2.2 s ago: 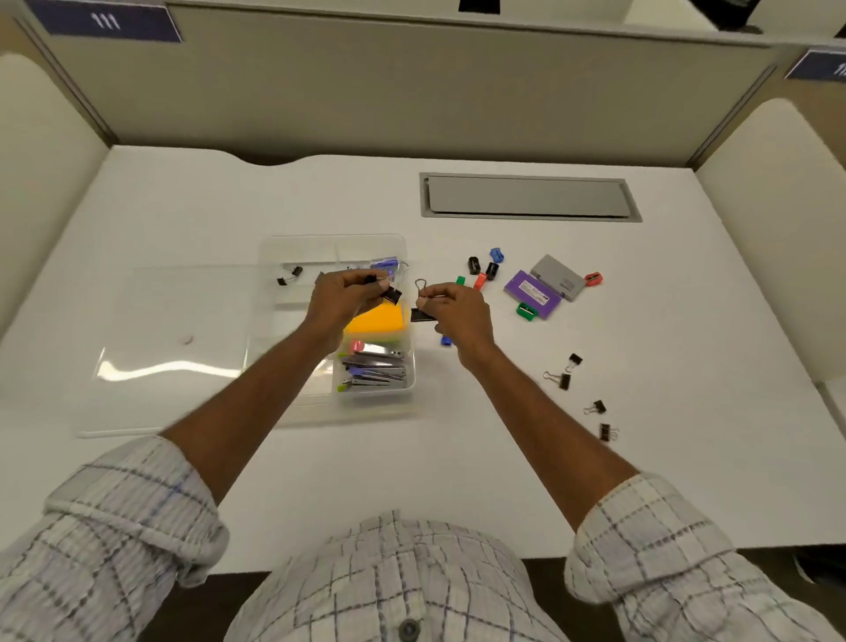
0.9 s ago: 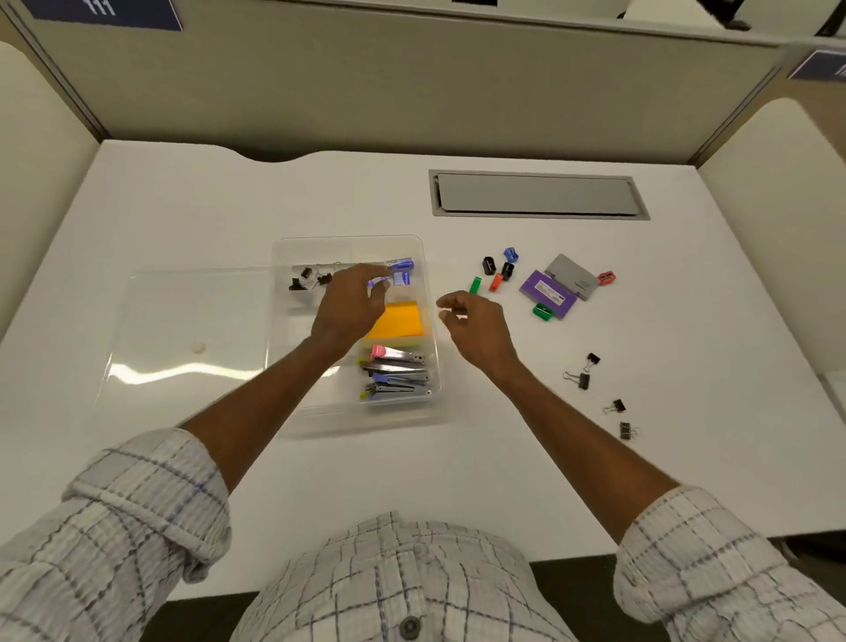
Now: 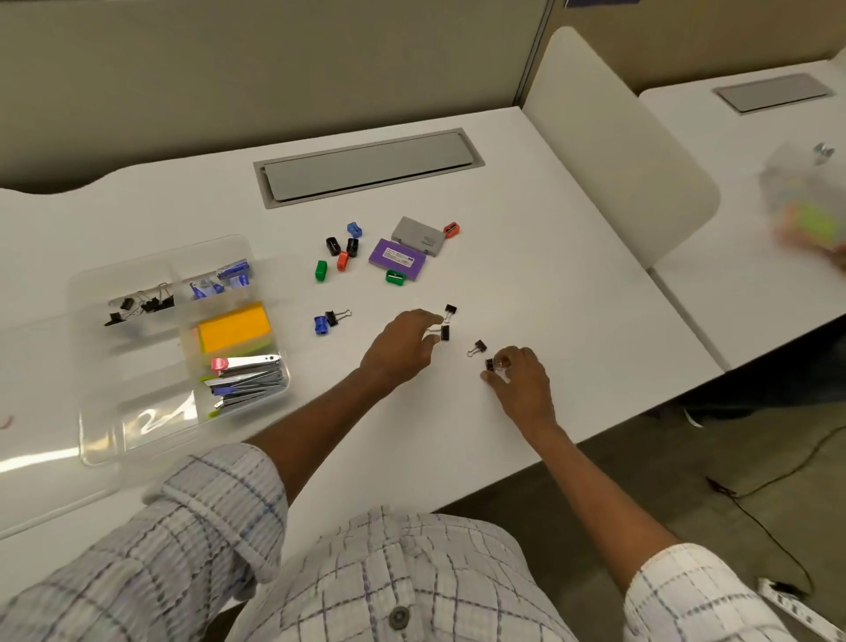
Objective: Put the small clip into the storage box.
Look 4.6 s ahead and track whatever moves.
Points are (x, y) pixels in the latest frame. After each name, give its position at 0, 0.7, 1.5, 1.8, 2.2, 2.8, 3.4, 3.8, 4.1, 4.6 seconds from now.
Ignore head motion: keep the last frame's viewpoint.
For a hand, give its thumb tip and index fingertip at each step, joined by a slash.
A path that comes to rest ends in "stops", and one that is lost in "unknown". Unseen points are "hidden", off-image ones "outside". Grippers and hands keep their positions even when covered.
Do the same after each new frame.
small black binder clip: (451, 310) (451, 310) (447, 307) (445, 311) (345, 310) (132, 293) hidden hidden hidden hidden
small black binder clip: (478, 347) (481, 345) (487, 347) (474, 346) (395, 324) (185, 279) hidden hidden hidden hidden
left hand: (435, 336)/(440, 320) (439, 331)/(448, 314) (459, 315)/(448, 311) (446, 298)/(439, 304) (345, 291)/(353, 296) (124, 278)/(130, 272) (81, 259)/(112, 262) (217, 273)/(231, 270) (295, 292)/(298, 281) (334, 337)/(323, 292)
right hand: (483, 375)/(495, 364) (492, 345)/(486, 319) (493, 351)/(490, 343) (472, 333)/(467, 336) (386, 314)/(375, 314) (169, 279)/(153, 272) (167, 254)/(162, 246) (310, 284)/(303, 271) (352, 315)/(344, 297) (346, 327)/(343, 317)

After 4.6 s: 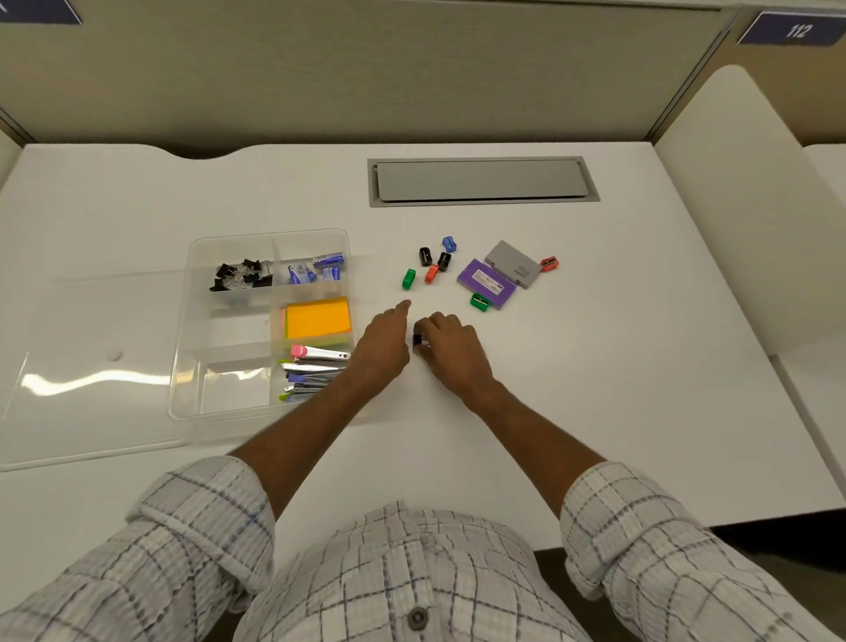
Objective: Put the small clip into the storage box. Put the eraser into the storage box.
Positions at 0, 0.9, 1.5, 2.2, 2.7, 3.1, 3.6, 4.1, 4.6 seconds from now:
small black binder clip: (418, 339) (296, 258) hidden hidden hidden hidden hidden hidden hidden
dark blue sharpener: (397, 334) (397, 334) (415, 318) (430, 322) (476, 350) (466, 348) (451, 358) (273, 335) (218, 342)
green sharpener: (408, 278) (408, 278) (408, 278) (422, 314) (480, 333) (474, 330) (460, 341) (277, 314) (246, 340)
red sharpener: (431, 274) (431, 274) (431, 274) (431, 274) (438, 283) (436, 281) (421, 309) (251, 316) hidden
left hand: (406, 350)/(405, 303) (306, 261)/(299, 253) (248, 256)/(248, 248) (378, 259)/(385, 251) (434, 294)/(434, 289) (433, 288)/(440, 263) (417, 310)/(420, 298) (237, 321)/(244, 311) (212, 307)/(226, 294)
right hand: (420, 343)/(419, 332) (393, 349)/(388, 321) (418, 322)/(406, 296) (426, 321)/(424, 310) (475, 336)/(480, 333) (467, 337)/(470, 335) (449, 348)/(450, 343) (267, 326)/(273, 321) (294, 322)/(272, 306)

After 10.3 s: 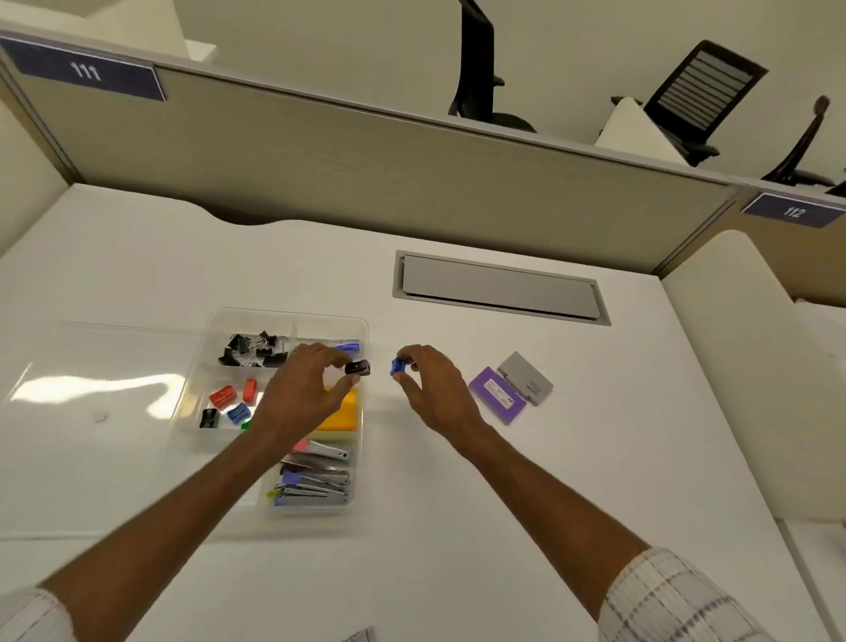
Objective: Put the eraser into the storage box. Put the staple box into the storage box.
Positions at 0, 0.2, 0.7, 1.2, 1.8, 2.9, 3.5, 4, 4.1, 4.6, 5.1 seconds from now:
black sharpener: (357, 367) (296, 384) (263, 395) (228, 407) stops
light blue sharpener: (398, 365) (336, 373) (252, 379) (260, 392) (268, 405) stops
purple and grey flat box: (497, 394) (497, 394) (497, 394) (497, 394) (473, 427) (427, 424) (241, 451) (217, 476) stops
left hand: (353, 377)/(347, 361) (289, 397)/(281, 378) (221, 410)/(216, 379) (313, 408)/(316, 383) (434, 438)/(435, 411) (391, 417)/(394, 427) (194, 452)/(198, 426) (173, 467)/(185, 443) (184, 469)/(195, 448) (331, 434)/(338, 416) (488, 394)/(489, 372)
right hand: (397, 372)/(401, 359) (334, 383)/(335, 361) (279, 388)/(270, 368) (427, 409)/(436, 384) (479, 462)/(481, 444) (455, 458)/(438, 432) (264, 444)/(256, 439) (232, 465)/(224, 457) (240, 463)/(228, 453) (406, 431)/(404, 420) (537, 403)/(544, 390)

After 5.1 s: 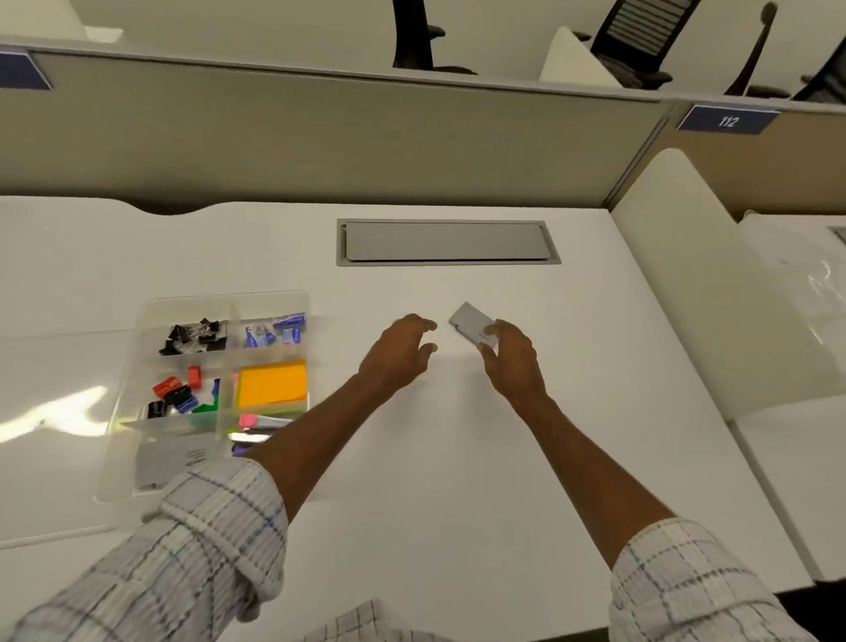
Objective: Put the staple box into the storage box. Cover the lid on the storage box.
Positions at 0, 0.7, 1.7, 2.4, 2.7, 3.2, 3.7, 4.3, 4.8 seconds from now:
grey flat box: (473, 324) (470, 331) (369, 374) (175, 443) (174, 458) stops
clear plastic lid: (53, 430) (53, 430) (53, 430) (53, 430) (53, 430) (53, 430) (53, 430) (61, 420) (0, 402)
left hand: (433, 344)/(433, 323) (457, 325)/(447, 307) (333, 370)/(339, 351) (119, 439)/(131, 423) (121, 444)/(132, 431) (60, 471)/(66, 439) outside outside outside
right hand: (485, 346)/(491, 333) (487, 354)/(491, 320) (387, 378)/(386, 360) (194, 428)/(187, 415) (192, 442)/(181, 428) (120, 484)/(118, 456) (93, 565)/(60, 530) (75, 557)/(69, 541) outside

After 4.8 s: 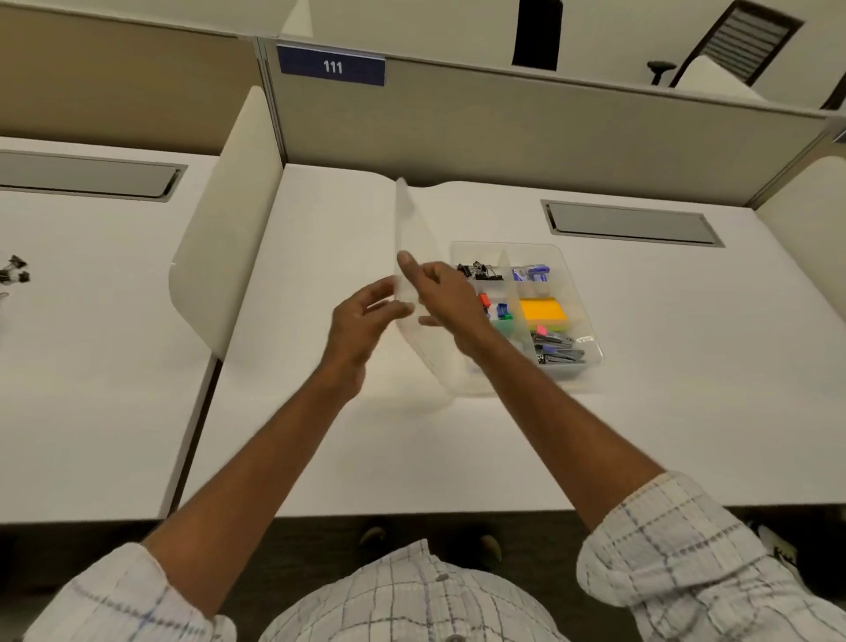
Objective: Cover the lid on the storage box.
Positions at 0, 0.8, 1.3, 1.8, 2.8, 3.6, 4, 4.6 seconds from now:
clear plastic lid: (423, 289) (523, 297) (513, 298) (515, 303) (516, 306) (505, 317) (514, 310) (514, 310)
left hand: (415, 302)/(402, 276) (474, 338)/(447, 317) (489, 343)/(456, 322) (498, 353)/(460, 325) (478, 274)/(447, 257) (499, 264)/(480, 240) (510, 324)/(501, 295) (524, 336)/(508, 305)
right hand: (406, 255)/(411, 278) (599, 311)/(594, 306) (590, 312)/(588, 307) (590, 321)/(587, 311) (568, 292)/(587, 262) (523, 288)/(545, 247) (544, 334)/(566, 299) (543, 349)/(559, 314)

